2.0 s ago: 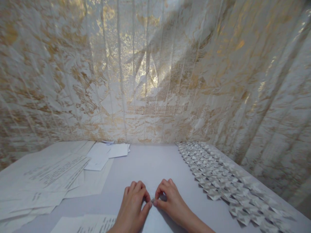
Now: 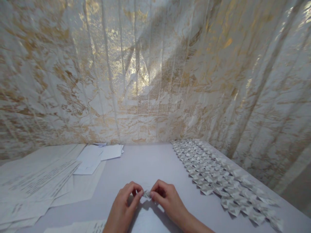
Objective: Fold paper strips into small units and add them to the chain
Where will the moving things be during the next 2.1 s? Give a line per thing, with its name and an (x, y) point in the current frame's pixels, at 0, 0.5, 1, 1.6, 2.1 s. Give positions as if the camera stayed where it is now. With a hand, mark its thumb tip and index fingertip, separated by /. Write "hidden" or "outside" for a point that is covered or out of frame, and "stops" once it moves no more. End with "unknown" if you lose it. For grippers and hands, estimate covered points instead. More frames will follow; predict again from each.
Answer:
left hand: (143, 190)/(142, 198) (142, 192)/(143, 197) (146, 196)/(145, 204) (145, 192)/(148, 202) (145, 198)/(149, 189)
right hand: (149, 193)/(151, 197) (145, 200)/(148, 197) (147, 198)/(145, 206) (149, 193)/(145, 205) (155, 196)/(148, 187)

